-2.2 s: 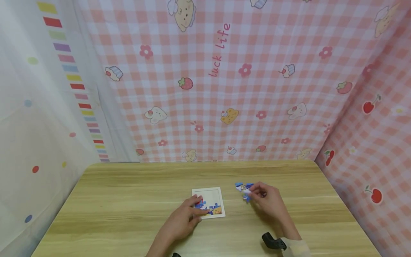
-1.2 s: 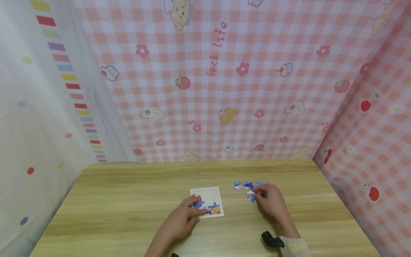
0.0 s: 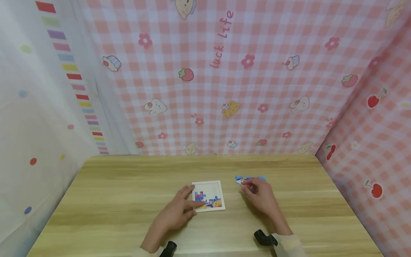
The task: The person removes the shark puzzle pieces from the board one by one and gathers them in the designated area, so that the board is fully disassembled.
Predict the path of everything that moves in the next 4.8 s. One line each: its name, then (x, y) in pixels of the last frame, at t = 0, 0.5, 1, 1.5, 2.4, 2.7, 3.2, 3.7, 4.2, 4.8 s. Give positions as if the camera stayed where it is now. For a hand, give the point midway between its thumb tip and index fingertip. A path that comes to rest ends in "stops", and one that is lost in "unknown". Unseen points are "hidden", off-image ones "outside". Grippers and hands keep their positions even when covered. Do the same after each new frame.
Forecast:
red and blue puzzle piece: (200, 196) (200, 196) (200, 196) (199, 197) (202, 194) (209, 192) (229, 189) (240, 189) stops
right hand: (240, 184) (226, 187) (209, 189) (201, 192) (203, 191) (211, 189) (231, 185) (240, 185) stops

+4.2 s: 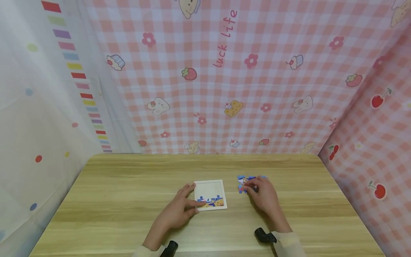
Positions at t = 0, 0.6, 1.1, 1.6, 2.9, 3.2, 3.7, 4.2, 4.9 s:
orange and blue corner puzzle piece: (219, 201) (219, 201) (219, 201) (219, 201) (222, 199) (228, 196) (244, 195) (258, 197) (269, 200)
right hand: (241, 184) (242, 184) (237, 185) (224, 194) (223, 195) (229, 192) (244, 190) (258, 191) (268, 193)

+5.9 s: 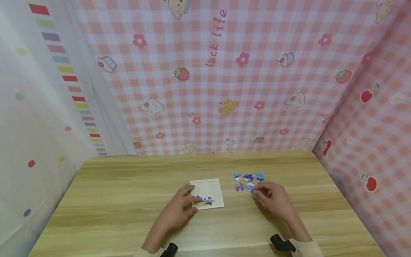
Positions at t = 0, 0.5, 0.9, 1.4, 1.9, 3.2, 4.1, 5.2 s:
dark blue, white and yellow edge puzzle piece: (209, 201) (209, 201) (209, 201) (209, 202) (209, 202) (233, 194) (252, 197) (251, 197)
right hand: (251, 189) (229, 190) (215, 193) (209, 198) (209, 198) (236, 191) (252, 191) (248, 191)

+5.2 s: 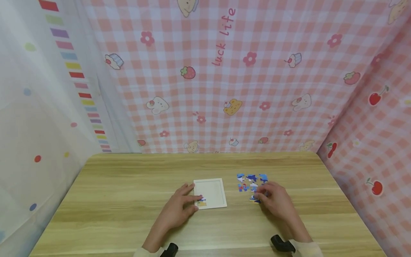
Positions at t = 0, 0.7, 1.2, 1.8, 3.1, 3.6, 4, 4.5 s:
blue and yellow corner puzzle piece: (202, 202) (202, 202) (201, 200) (202, 200) (221, 198) (238, 194) (244, 197) (245, 199)
right hand: (252, 192) (218, 193) (203, 197) (203, 197) (221, 193) (238, 190) (243, 193) (243, 193)

